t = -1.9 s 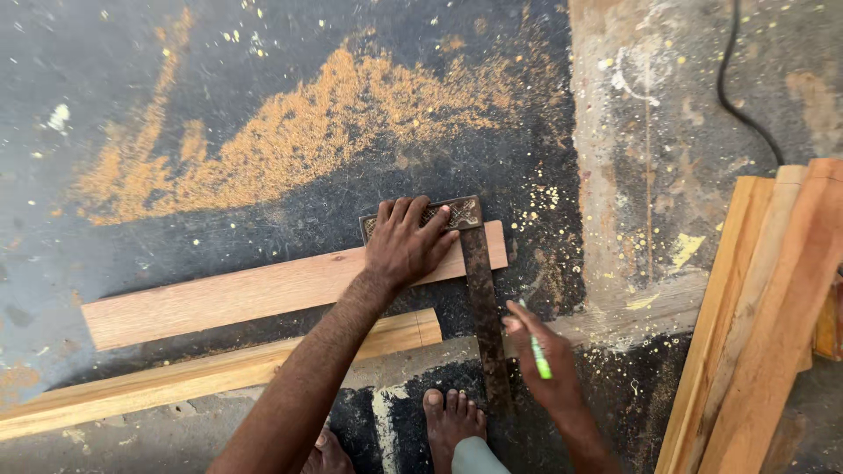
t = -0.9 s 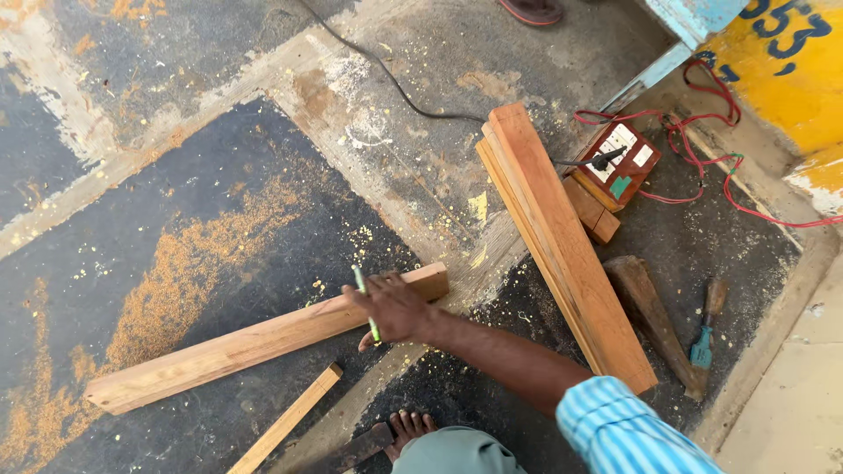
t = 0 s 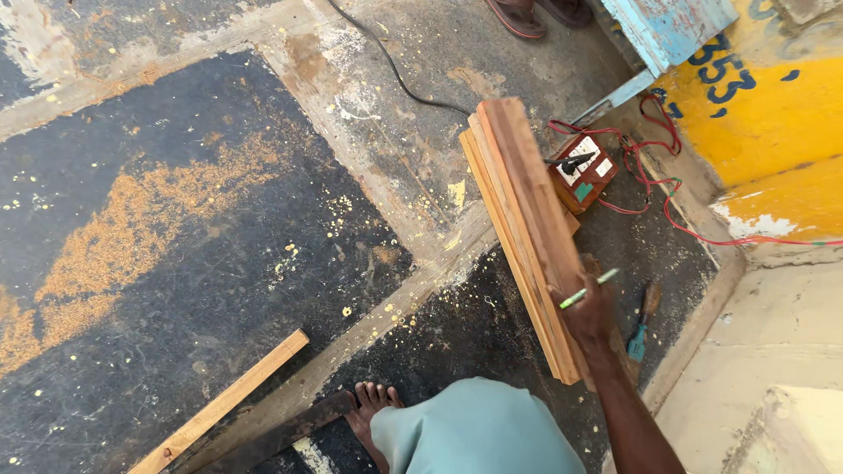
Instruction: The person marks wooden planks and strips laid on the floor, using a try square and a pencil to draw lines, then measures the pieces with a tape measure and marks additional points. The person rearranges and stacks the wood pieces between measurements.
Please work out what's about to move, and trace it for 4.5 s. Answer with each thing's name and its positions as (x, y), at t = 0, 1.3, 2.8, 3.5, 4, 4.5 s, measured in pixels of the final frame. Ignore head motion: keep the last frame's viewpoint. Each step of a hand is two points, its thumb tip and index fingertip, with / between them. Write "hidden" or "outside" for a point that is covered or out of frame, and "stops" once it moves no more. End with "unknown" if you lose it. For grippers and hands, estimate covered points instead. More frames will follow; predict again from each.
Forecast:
pinkish wooden plank: (543, 230) (514, 224) hidden hidden hidden hidden
pale yellow wooden plank: (217, 408) (144, 460) (130, 360) (143, 326) (128, 336) (111, 346)
green pen: (589, 288) (356, 310) (344, 269) (305, 208) hidden hidden
left hand: (332, 387)/(352, 374) outside (93, 373)/(109, 370) outside outside outside
right hand: (546, 289)/(583, 269) (348, 338)/(344, 290) (312, 280)/(315, 276) (309, 260)/(282, 206) unknown

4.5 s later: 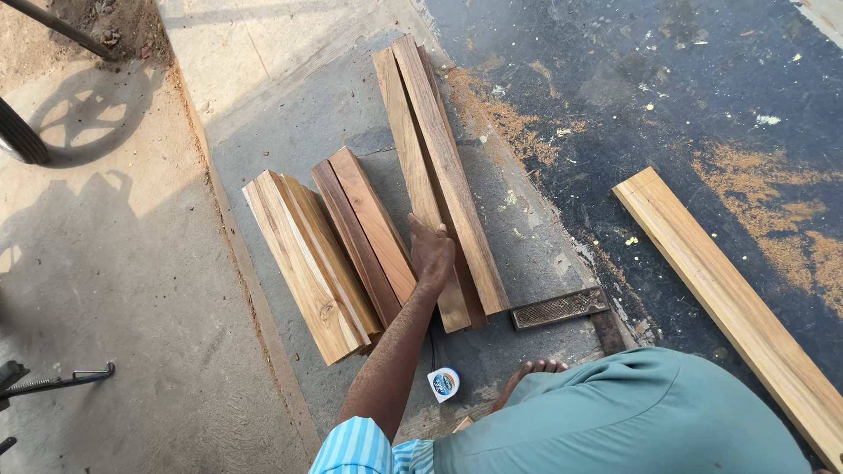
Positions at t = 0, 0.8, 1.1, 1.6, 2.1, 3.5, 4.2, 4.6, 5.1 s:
brown wooden strip: (419, 191) (408, 194) (414, 162) (661, 211) (712, 354) (711, 368) outside (736, 433) (738, 371)
green pen: hidden hidden hidden (773, 431) outside (714, 446) outside outside outside
left hand: (448, 228)/(409, 219) (429, 211)/(411, 222) (419, 225)/(461, 227) (625, 224)/(634, 231) (559, 206)/(606, 218) (585, 205)/(566, 204) outside/(839, 387) (591, 332)/(634, 317) (602, 254)/(594, 179)
right hand: (758, 454)/(811, 416) (753, 453)/(795, 407) (748, 444)/(785, 394) (709, 415)/(773, 391) outside (686, 419)/(686, 405) outside outside outside

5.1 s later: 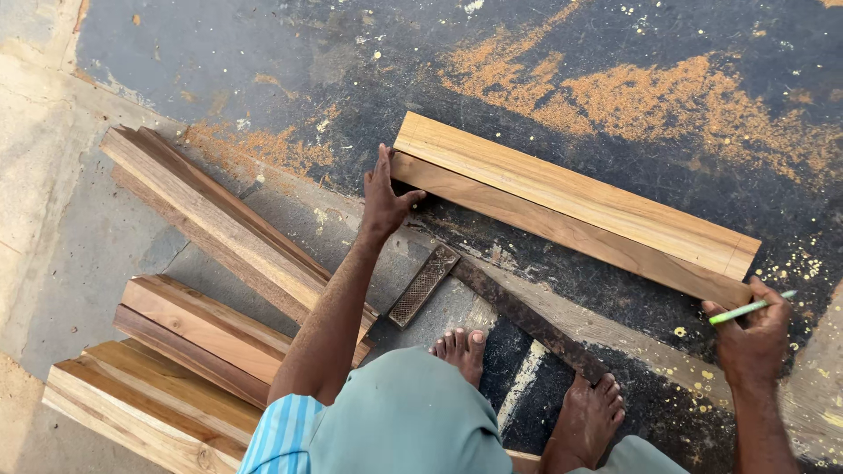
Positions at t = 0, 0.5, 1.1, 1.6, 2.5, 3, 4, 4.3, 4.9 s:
brown wooden strip: (569, 230) (535, 231) (531, 234) (536, 232) (559, 224) (559, 221) (560, 223) (561, 223) (534, 228)
green pen: (751, 307) (723, 324) (714, 320) (722, 322) (755, 308) (757, 307) (756, 308) (757, 308) (739, 322)
left hand: (433, 189)/(376, 130) (394, 196)/(364, 150) (373, 201)/(361, 159) (376, 202)/(365, 157) (398, 184)/(379, 128) (396, 183)/(376, 128) (392, 186)/(375, 131) (391, 185)/(377, 128) (374, 192)/(364, 145)
right hand: (700, 296)/(753, 278) (694, 316)/(730, 297) (679, 316)/(715, 296) (684, 316)/(721, 296) (709, 296)/(747, 278) (709, 297)/(749, 275) (709, 294)/(747, 278) (709, 295)/(748, 276) (700, 317)/(740, 294)

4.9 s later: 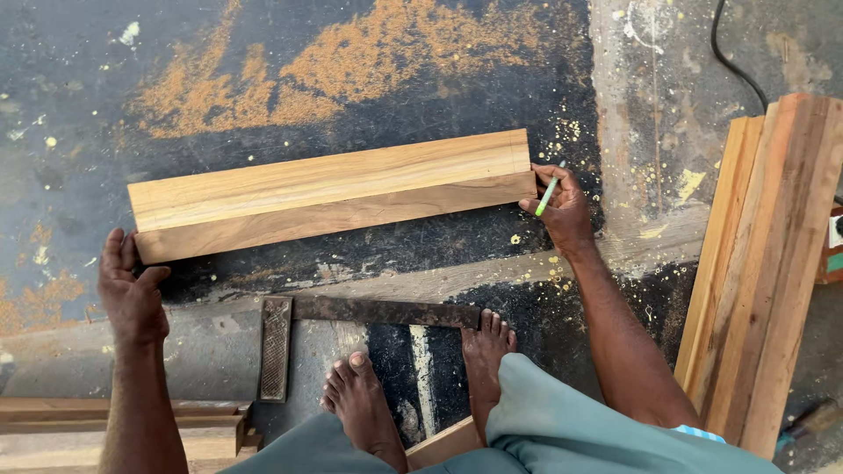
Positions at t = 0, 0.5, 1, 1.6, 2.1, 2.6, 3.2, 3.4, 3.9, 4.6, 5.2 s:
brown wooden strip: (335, 216) (340, 218) (363, 237) stops
green pen: (549, 190) (542, 194) (597, 243) (545, 277) (478, 294) (443, 306) (453, 292) (507, 258) (577, 132) (571, 138) (560, 163)
blue and white tape measure: hidden hidden hidden hidden (335, 370) (392, 330) (398, 313) (329, 273) (323, 176) (318, 182) (310, 188)
left hand: (164, 267)/(116, 224) (159, 271)/(112, 228) (199, 349)/(188, 339) (389, 371)/(385, 358) (372, 348)/(365, 318) (373, 293)/(406, 298) (404, 316)/(397, 273) (341, 276)/(337, 264) (339, 175)/(332, 171) (335, 177)/(326, 173) (334, 178)/(326, 174)
right hand: (521, 203)/(540, 166) (517, 209)/(532, 174) (580, 231)/(579, 219) (533, 262)/(511, 264) (446, 308)/(437, 283) (416, 321)/(408, 311) (422, 312)/(417, 286) (484, 261)/(471, 240) (549, 129)/(550, 128) (543, 133)/(544, 131) (527, 155)/(517, 151)

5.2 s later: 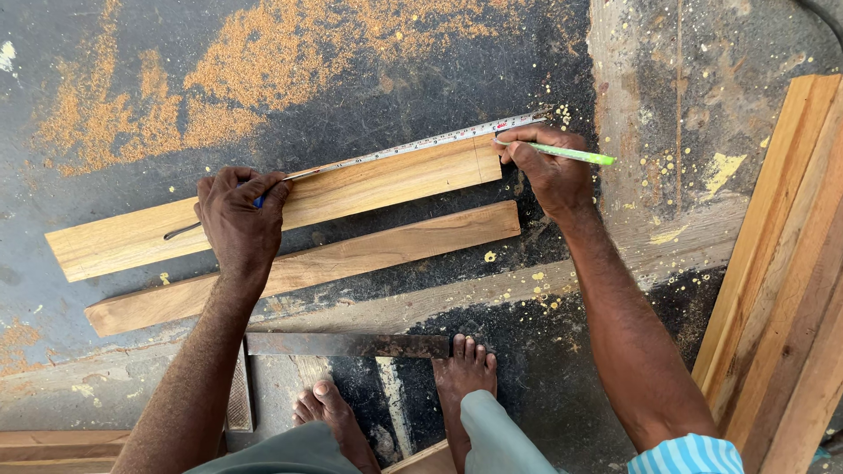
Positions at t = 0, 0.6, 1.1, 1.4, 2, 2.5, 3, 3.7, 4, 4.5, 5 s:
green pen: (557, 151) (539, 140) (541, 137) (576, 134) (439, 223) (379, 189) (376, 187) (379, 183) (390, 173) (435, 136) (454, 127)
blue and white tape measure: (261, 199) (263, 197) (263, 197) (264, 198) (156, 210) (172, 206) (181, 204) (181, 204) (168, 205) (28, 202) (73, 191)
left hand: (288, 184)/(279, 179) (290, 182)/(282, 178) (291, 180)/(283, 177) (293, 183)/(284, 178) (196, 204)/(187, 198) (215, 203)/(206, 196) (218, 202)/(208, 200) (219, 201)/(207, 200) (207, 200)/(201, 194) (74, 189)/(64, 184) (98, 187)/(95, 181)
right hand: (514, 144)/(504, 137) (500, 144)/(499, 133) (498, 142)/(499, 131) (532, 129)/(531, 116) (415, 196)/(436, 207) (391, 198)/(401, 155) (385, 198)/(405, 152) (386, 192)/(408, 149) (397, 187)/(419, 149) (425, 150)/(450, 114) (442, 142)/(468, 104)

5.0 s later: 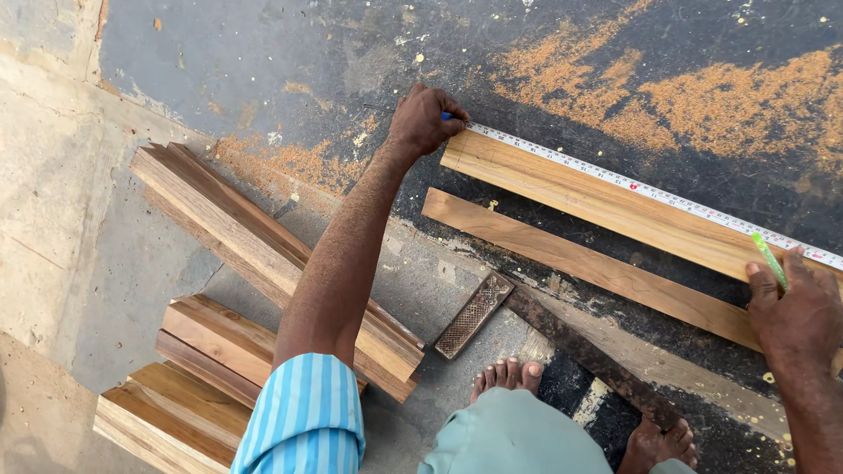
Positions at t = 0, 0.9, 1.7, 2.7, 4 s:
green pen: (771, 261) (788, 268) (792, 270) stops
right hand: (750, 265)/(799, 251) (766, 264)/(809, 258) (770, 268)/(809, 263) (774, 269)/(818, 258) (774, 273)/(806, 272)

